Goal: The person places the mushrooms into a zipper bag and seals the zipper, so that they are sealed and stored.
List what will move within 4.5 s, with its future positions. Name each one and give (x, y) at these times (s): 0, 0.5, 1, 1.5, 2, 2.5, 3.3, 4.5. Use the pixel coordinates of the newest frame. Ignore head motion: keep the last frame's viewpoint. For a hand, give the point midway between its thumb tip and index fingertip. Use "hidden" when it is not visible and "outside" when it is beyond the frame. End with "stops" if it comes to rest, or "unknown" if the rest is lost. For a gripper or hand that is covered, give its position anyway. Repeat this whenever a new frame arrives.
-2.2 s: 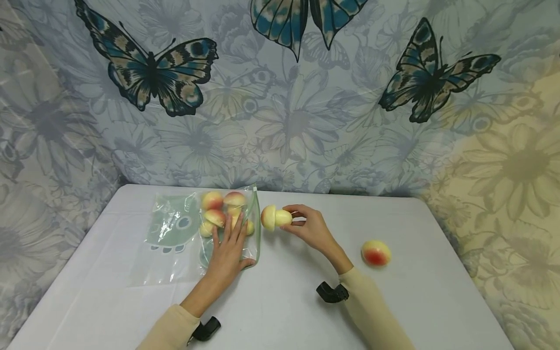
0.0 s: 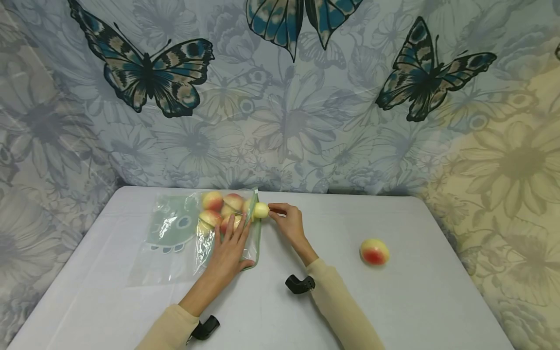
right hand: (275, 209) (269, 210) (268, 209) (274, 211) (286, 206) (310, 204) (361, 212) (383, 249)

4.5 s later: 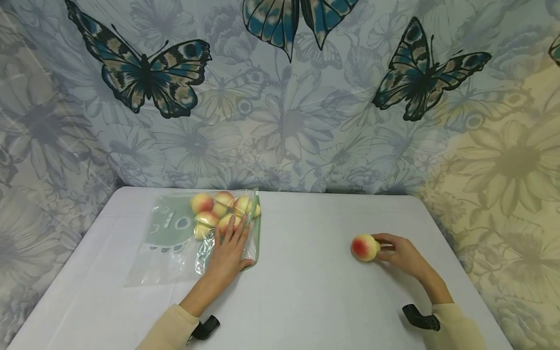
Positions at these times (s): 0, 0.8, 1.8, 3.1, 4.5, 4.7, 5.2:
yellow mushroom with red-tipped cap: (367, 247) (358, 235) (326, 219) (280, 211) (263, 218) (260, 220) (256, 223)
right hand: (380, 247) (374, 238) (341, 221) (294, 212) (279, 214) (275, 217) (272, 221)

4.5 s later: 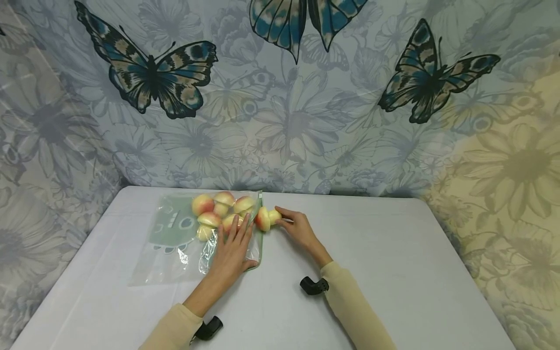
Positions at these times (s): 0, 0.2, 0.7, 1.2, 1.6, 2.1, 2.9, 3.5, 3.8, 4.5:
yellow mushroom with red-tipped cap: (267, 219) (263, 222) (260, 224) (256, 224) (252, 224) (249, 222) (247, 222) (252, 223) (252, 229) (252, 229)
left hand: (262, 245) (262, 244) (262, 244) (264, 244) (262, 245) (264, 245) (267, 245) (276, 242) (280, 237) (263, 192)
right hand: (282, 215) (279, 218) (276, 222) (277, 223) (272, 222) (270, 222) (268, 224) (274, 224) (279, 216) (276, 195)

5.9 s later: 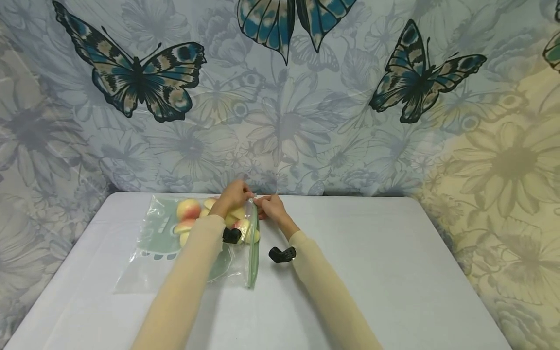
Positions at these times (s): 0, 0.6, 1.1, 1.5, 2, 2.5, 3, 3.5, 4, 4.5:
right hand: (262, 203) (262, 210) (260, 217) (260, 220) (260, 226) (260, 235) (261, 241) (263, 253) (264, 267) (264, 282)

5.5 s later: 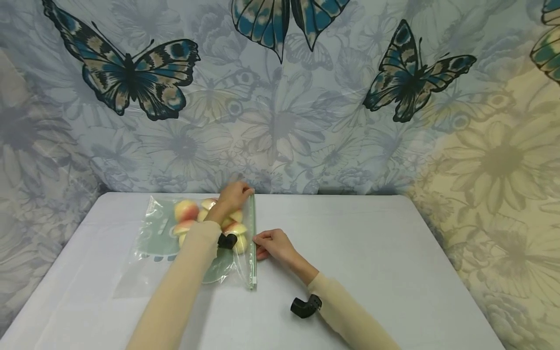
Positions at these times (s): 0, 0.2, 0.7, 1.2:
clear zipper bag with green print: (194, 243) (194, 242) (212, 242) (235, 243)
left hand: (259, 191) (259, 190) (258, 206) (241, 208)
right hand: (259, 242) (259, 238) (274, 239) (298, 236)

